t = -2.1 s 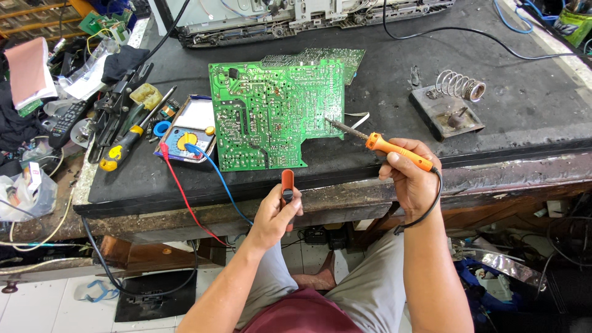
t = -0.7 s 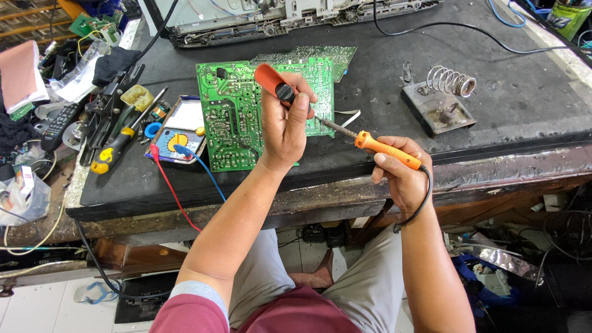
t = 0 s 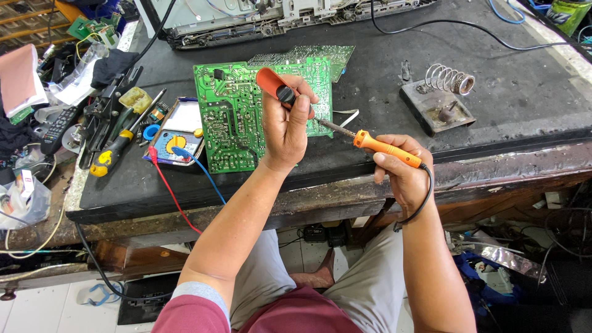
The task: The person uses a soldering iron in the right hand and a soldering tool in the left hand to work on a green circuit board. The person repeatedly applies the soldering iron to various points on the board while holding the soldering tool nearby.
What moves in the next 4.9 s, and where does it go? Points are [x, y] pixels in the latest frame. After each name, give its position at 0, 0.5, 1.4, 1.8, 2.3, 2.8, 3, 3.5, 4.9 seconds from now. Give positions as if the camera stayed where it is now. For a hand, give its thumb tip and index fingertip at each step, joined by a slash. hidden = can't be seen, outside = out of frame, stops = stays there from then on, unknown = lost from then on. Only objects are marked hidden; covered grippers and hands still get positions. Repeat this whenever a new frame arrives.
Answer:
orange soldering iron: [369, 142] [385, 148] [368, 148] [369, 144] [368, 143] [368, 143] [371, 150] [372, 155] [367, 147]
red and black desoldering pump: [285, 94] [270, 154] [278, 191] [263, 138] [279, 88] [290, 92] [317, 112] [282, 202] [273, 191]
left hand: [303, 98]/[304, 86] [293, 164]/[303, 166] [289, 200]/[292, 190] [284, 142]/[294, 136] [297, 94]/[296, 80] [306, 96]/[307, 85] [329, 114]/[332, 109] [280, 207]/[289, 230] [274, 194]/[281, 187]
right hand: [378, 155]/[382, 139] [396, 162]/[401, 150] [376, 157]/[382, 148] [380, 156]/[383, 143] [379, 155]/[382, 140] [379, 156]/[381, 141] [383, 160]/[384, 148] [382, 165]/[387, 156] [375, 160]/[381, 148]

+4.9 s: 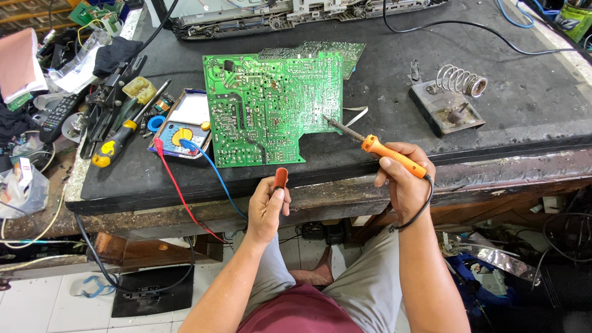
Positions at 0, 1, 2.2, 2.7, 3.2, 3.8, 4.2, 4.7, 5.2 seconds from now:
red and black desoldering pump: [279, 187] [290, 91] [290, 170] [281, 191] [281, 190] [280, 194] [281, 196] [286, 197] [283, 105]
left hand: [280, 190]/[288, 183] [308, 97]/[308, 80] [306, 180]/[315, 184] [282, 195]/[293, 198] [291, 194]/[295, 192] [294, 198]/[294, 193] [293, 206]/[294, 195] [299, 207]/[303, 203] [301, 109]/[311, 106]
right hand: [384, 159]/[391, 148] [388, 155]/[392, 142] [396, 163]/[402, 153] [386, 160]/[392, 152] [385, 160]/[391, 151] [387, 158]/[391, 149] [388, 158]/[392, 144] stops

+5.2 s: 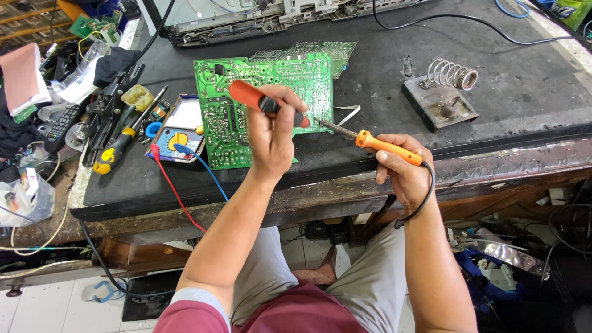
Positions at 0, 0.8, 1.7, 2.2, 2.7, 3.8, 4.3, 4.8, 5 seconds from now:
orange soldering iron: [371, 142] [379, 146] [359, 155] [357, 150] [371, 148] [370, 150] [370, 149] [371, 144] [373, 142]
red and black desoldering pump: [268, 104] [322, 110] [274, 194] stops
left hand: [287, 106]/[296, 103] [335, 114]/[339, 103] [275, 195]/[287, 208] [282, 196]/[291, 207] [287, 195]/[290, 206] [290, 200]/[290, 198] stops
right hand: [381, 153]/[384, 138] [392, 157]/[393, 145] [360, 166]/[372, 156] [360, 162]/[372, 151] [379, 159]/[386, 150] [380, 158]/[386, 150] [378, 159]/[385, 150] [381, 157]/[386, 145] [384, 155]/[387, 141]

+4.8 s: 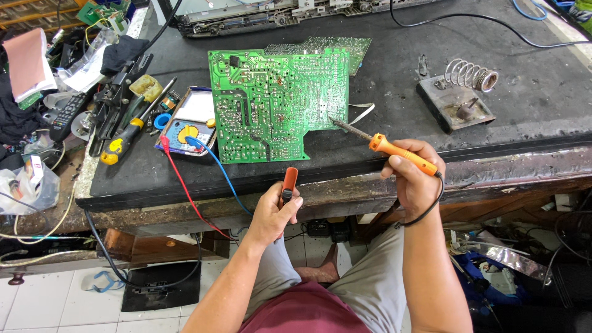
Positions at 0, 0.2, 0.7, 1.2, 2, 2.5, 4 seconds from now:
red and black desoldering pump: [287, 192] [288, 192] [289, 192] [292, 191] [308, 84] [310, 82] [288, 184]
left hand: [301, 201]/[299, 198] [302, 202]/[300, 198] [303, 202]/[301, 198] [304, 204]/[307, 198] [326, 92]/[327, 75] [328, 90]/[328, 75] [293, 188]/[301, 179]

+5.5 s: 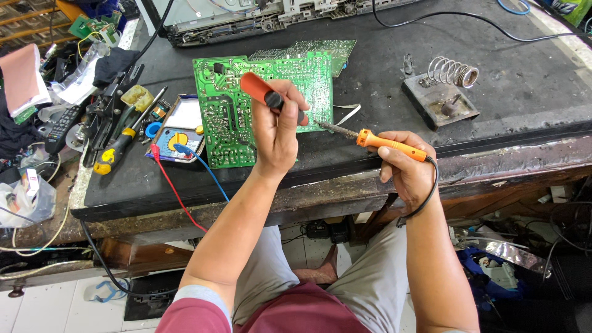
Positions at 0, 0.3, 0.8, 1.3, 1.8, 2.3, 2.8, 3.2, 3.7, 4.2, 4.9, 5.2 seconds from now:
orange soldering iron: [373, 141] [373, 140] [379, 146] [374, 152] [372, 146] [371, 142] [371, 140] [370, 140] [369, 140] [390, 142] [379, 124] [377, 127]
red and black desoldering pump: [272, 98] [277, 94] [332, 113] [289, 195] [273, 194] [273, 196] [266, 115] [285, 82] [290, 83] [309, 117] [263, 192] [264, 194]
left hand: [291, 104]/[297, 95] [295, 98]/[297, 84] [339, 117]/[343, 112] [286, 201]/[293, 222] [283, 198]/[283, 182] [283, 199]/[285, 184] [283, 122]/[295, 118] [303, 92]/[302, 80] [306, 92]/[305, 82] [322, 124]/[326, 125] [262, 184]/[279, 198] [262, 187]/[278, 192]
right hand: [383, 150]/[384, 137] [383, 150]/[385, 137] [391, 154]/[391, 143] [384, 164]/[393, 152] [379, 154]/[386, 146] [378, 151]/[385, 141] [379, 149]/[385, 138] [379, 149]/[382, 138] [375, 151]/[379, 138] [399, 152]/[402, 142] [390, 131]/[391, 123] [386, 133]/[388, 124]

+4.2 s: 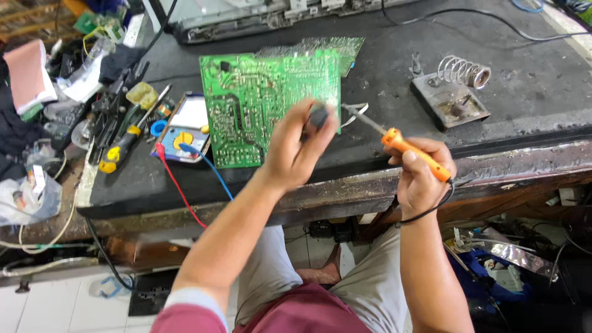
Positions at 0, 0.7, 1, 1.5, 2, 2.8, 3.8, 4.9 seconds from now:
orange soldering iron: [398, 142] [386, 124] [384, 127] stops
red and black desoldering pump: [316, 117] [267, 191] [269, 193] [269, 192] [271, 192] [271, 192] [272, 114] [284, 74]
left hand: [330, 125]/[334, 126] [267, 183]/[284, 198] [266, 186]/[282, 191] [269, 187]/[282, 191] [272, 187]/[284, 192] [274, 187]/[285, 191] [292, 118]/[302, 118] [301, 77]/[302, 64]
right hand: [406, 152]/[410, 142] [397, 131]/[399, 123] [394, 133]/[396, 124] stops

